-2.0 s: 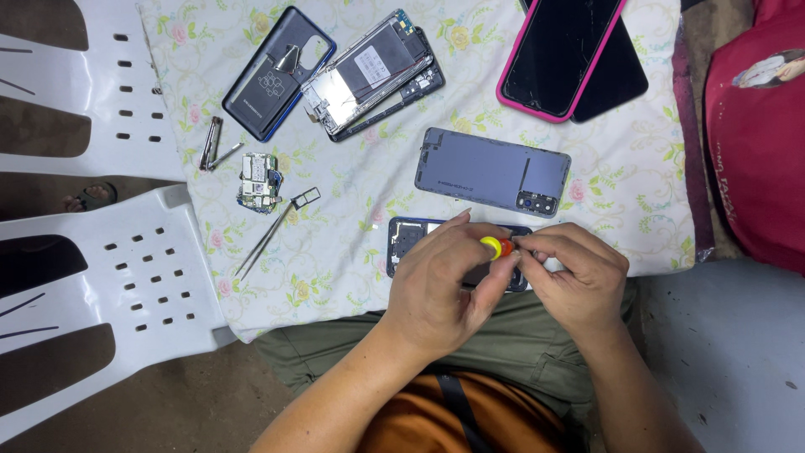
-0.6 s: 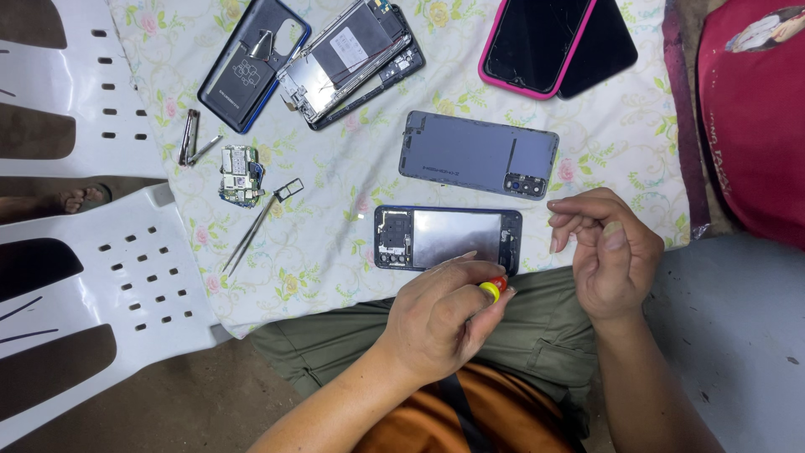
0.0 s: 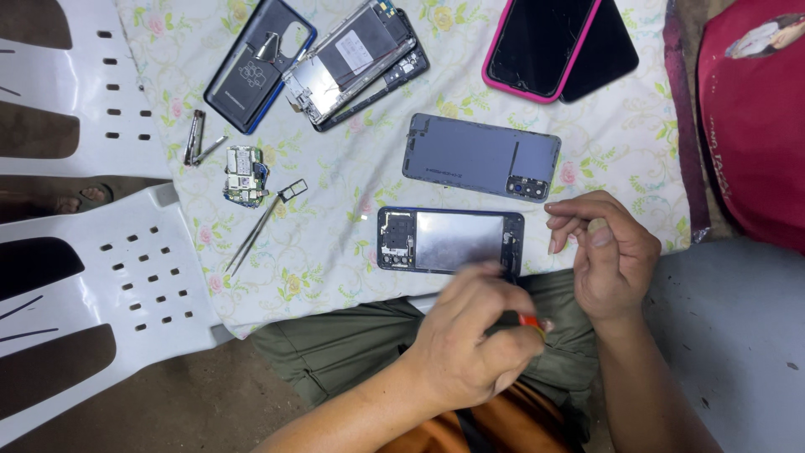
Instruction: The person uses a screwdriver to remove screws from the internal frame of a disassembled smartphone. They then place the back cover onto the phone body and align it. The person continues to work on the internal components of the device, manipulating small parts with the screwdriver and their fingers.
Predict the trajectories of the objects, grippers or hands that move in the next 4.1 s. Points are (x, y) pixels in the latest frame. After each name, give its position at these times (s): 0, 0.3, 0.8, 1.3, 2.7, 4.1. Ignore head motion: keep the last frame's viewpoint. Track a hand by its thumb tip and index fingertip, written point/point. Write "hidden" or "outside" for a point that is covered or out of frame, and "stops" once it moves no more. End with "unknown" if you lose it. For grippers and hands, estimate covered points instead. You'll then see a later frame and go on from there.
orange screwdriver with yellow cap: (532, 323) (507, 300) (510, 280) (513, 258) (452, 221) (342, 264)
dark smartphone body with silver battery: (450, 242) (450, 242) (450, 242) (450, 242) (450, 242) (427, 259)
left hand: (545, 337)/(542, 337) (524, 335)/(522, 326) (536, 328)/(523, 285) (508, 282)/(522, 229) (469, 225)/(412, 213) (359, 266)/(307, 271)
right hand: (602, 223)/(558, 208) (600, 224)/(559, 211) (606, 227)/(563, 212) (606, 220)/(571, 207) (503, 244)/(510, 226) (506, 253)/(513, 223)

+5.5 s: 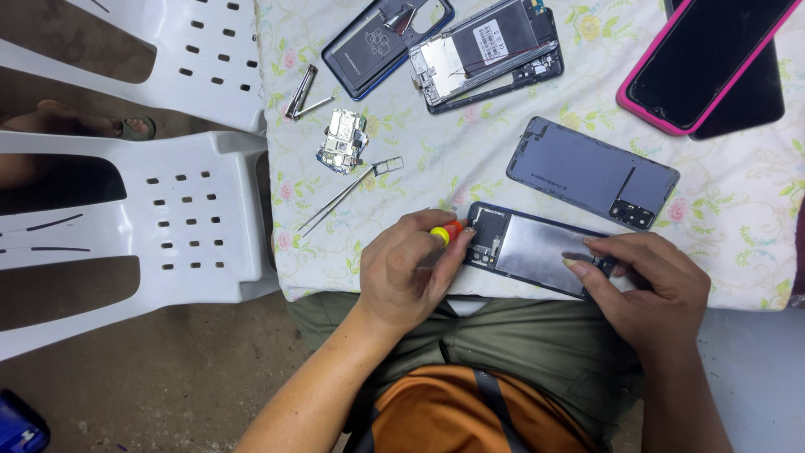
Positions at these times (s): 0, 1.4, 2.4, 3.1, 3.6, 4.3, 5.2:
orange screwdriver with yellow cap: (450, 232) (448, 224) (489, 238) (436, 233) (401, 230) (362, 183) (619, 174)
blue phone back cover with gray inside: (592, 174) (592, 174) (592, 174) (587, 176) (725, 181) (712, 174) (641, 114)
left hand: (470, 234)/(429, 234) (474, 228)/(428, 218) (492, 253)/(486, 244) (488, 267)/(482, 258) (412, 232)/(398, 217) (372, 197)/(329, 184) (623, 188)/(598, 144)
right hand: (576, 263)/(594, 239) (575, 267)/(591, 245) (572, 270)/(592, 246) (615, 226)/(697, 175) (790, 242)/outside (804, 207)/outside (679, 223)/(682, 213)

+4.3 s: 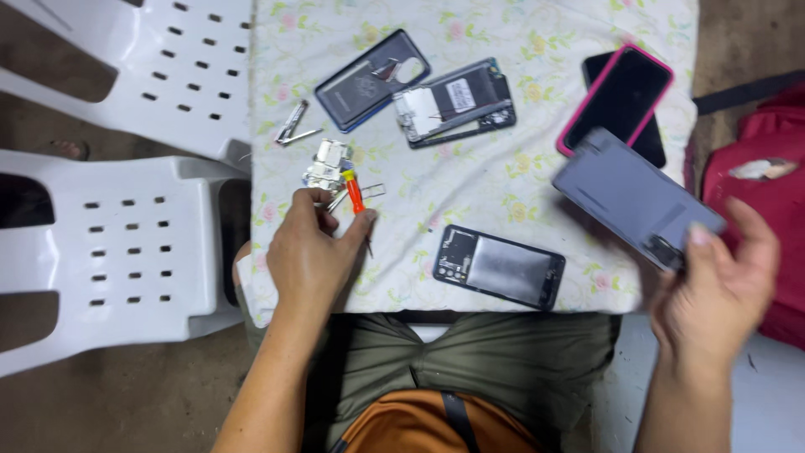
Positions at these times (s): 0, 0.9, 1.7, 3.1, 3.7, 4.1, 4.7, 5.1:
orange screwdriver with yellow cap: (357, 204) (571, 201) (575, 216) (601, 237) (620, 242) (607, 242) (602, 240) (587, 235)
blue phone back cover with gray inside: (638, 201) (585, 155) stops
left hand: (367, 217)/(325, 205) (577, 211)/(558, 176) (582, 229)/(556, 193) (605, 251)/(595, 221) (618, 260)/(627, 237) (611, 255)/(605, 228) (615, 254)/(602, 232) (599, 250)/(573, 218)
right hand: (697, 226)/(733, 207) (615, 243)/(616, 234) (580, 258)/(592, 250) (585, 261)/(599, 252) (591, 266)/(602, 255) (590, 263)/(600, 256) (591, 264)/(598, 257) (583, 268)/(606, 245)

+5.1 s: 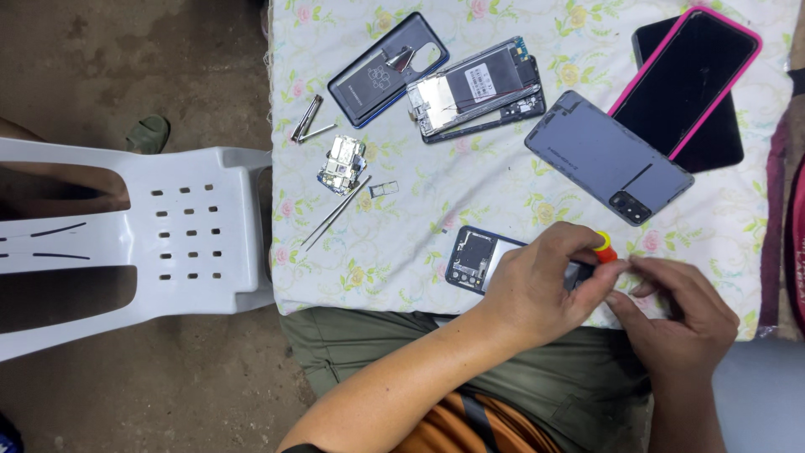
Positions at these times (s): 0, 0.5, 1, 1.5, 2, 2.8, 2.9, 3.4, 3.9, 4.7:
orange screwdriver with yellow cap: (606, 253) (441, 236) (450, 237) (476, 237) (474, 244) (412, 236) (406, 235) (375, 231) (387, 244) (387, 244)
blue phone back cover with gray inside: (609, 157) (609, 157) (609, 157) (609, 157) (609, 157) (609, 157) (609, 157) (613, 148) (534, 260) (542, 272)
left hand: (621, 272)/(586, 234) (453, 243)/(421, 233) (462, 238)/(435, 230) (472, 257)/(466, 247) (481, 255)/(472, 243) (483, 269)/(487, 264) (470, 260)/(471, 254) (388, 235)/(367, 204) (499, 350)/(500, 318) (454, 283)/(445, 246)
right hand: (612, 286)/(642, 262) (616, 281)/(638, 255) (616, 276)/(634, 258) (615, 277)/(635, 257) (627, 326)/(655, 289) (578, 276)/(612, 213) (594, 247)/(641, 177) (672, 193)/(701, 178) (629, 314)/(644, 294) (566, 332)/(613, 269)

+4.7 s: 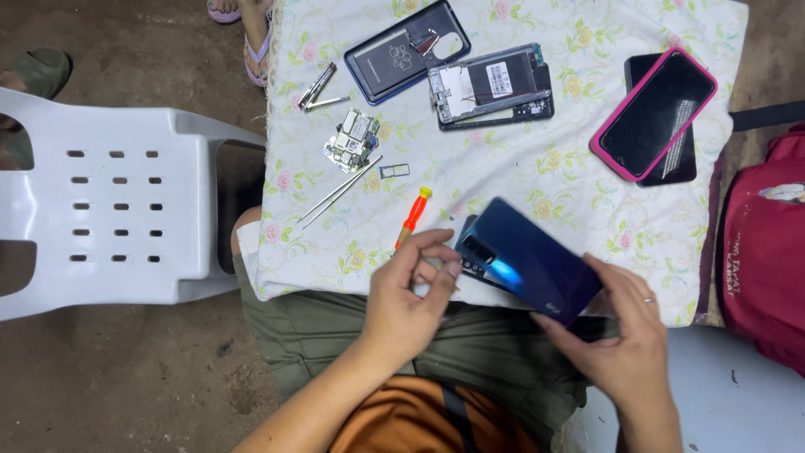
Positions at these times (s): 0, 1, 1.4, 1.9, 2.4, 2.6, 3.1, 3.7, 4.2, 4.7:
blue phone back cover with gray inside: (530, 262) (522, 266) (522, 265) (524, 263) (519, 270) (516, 281) (499, 300) (515, 322) (508, 331) (517, 339)
dark smartphone body with silver battery: (478, 264) (478, 264) (478, 264) (511, 264) (500, 274) (495, 285) (470, 305) (485, 327) (479, 335) (487, 341)
left hand: (454, 270)/(447, 234) (467, 273)/(466, 246) (465, 270)/(470, 239) (466, 272)/(469, 242) (465, 264)/(457, 233) (459, 260)/(450, 227) (457, 261)/(463, 240) (480, 305)/(480, 282) (475, 299)/(476, 296) (484, 314)/(482, 309)
right hand: (545, 315)/(591, 258) (548, 319)/(574, 255) (548, 321)/(570, 254) (536, 308)/(563, 250) (525, 311)/(541, 281) (531, 300)/(521, 278) (514, 338)/(498, 311) (541, 313)/(519, 289) (534, 324)/(512, 297) (546, 326)/(524, 300)

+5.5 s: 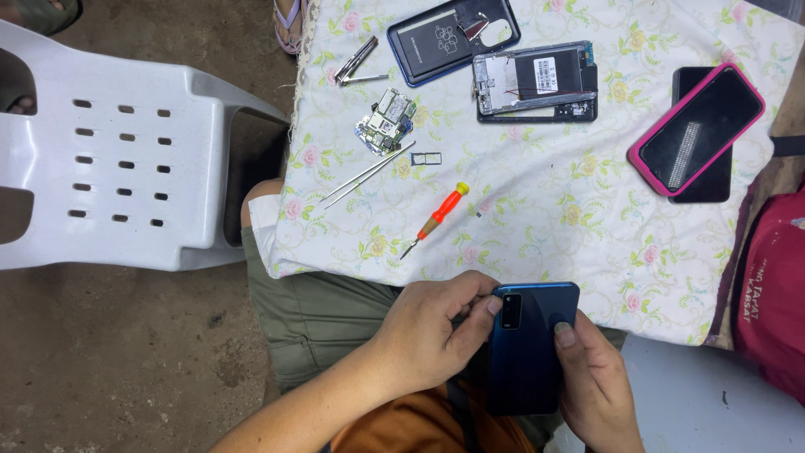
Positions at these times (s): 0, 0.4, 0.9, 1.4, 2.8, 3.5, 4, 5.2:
blue phone back cover with gray inside: (532, 349) (522, 341) (576, 304) (536, 244) (653, 264) (655, 266) (697, 256) (697, 256)
dark smartphone body with silver battery: (532, 349) (522, 341) (576, 304) (536, 244) (653, 264) (655, 266) (697, 256) (697, 256)
silver phone chassis with labeled black battery: (535, 78) (535, 78) (535, 78) (535, 78) (535, 78) (528, 81) (569, 191) (552, 273)
left hand: (494, 302)/(491, 305) (493, 284)/(490, 286) (527, 357)/(501, 370) (489, 303)/(469, 327) (475, 175)/(466, 130) (487, 131)/(505, 44) (505, 228)/(533, 145) (492, 262)/(495, 252)
right hand: (565, 329)/(534, 305) (551, 319)/(524, 296) (608, 286)/(583, 274) (531, 333)/(521, 333) (659, 258)/(672, 236) (631, 249)/(671, 239) (579, 271)/(692, 208) (531, 291)/(582, 241)

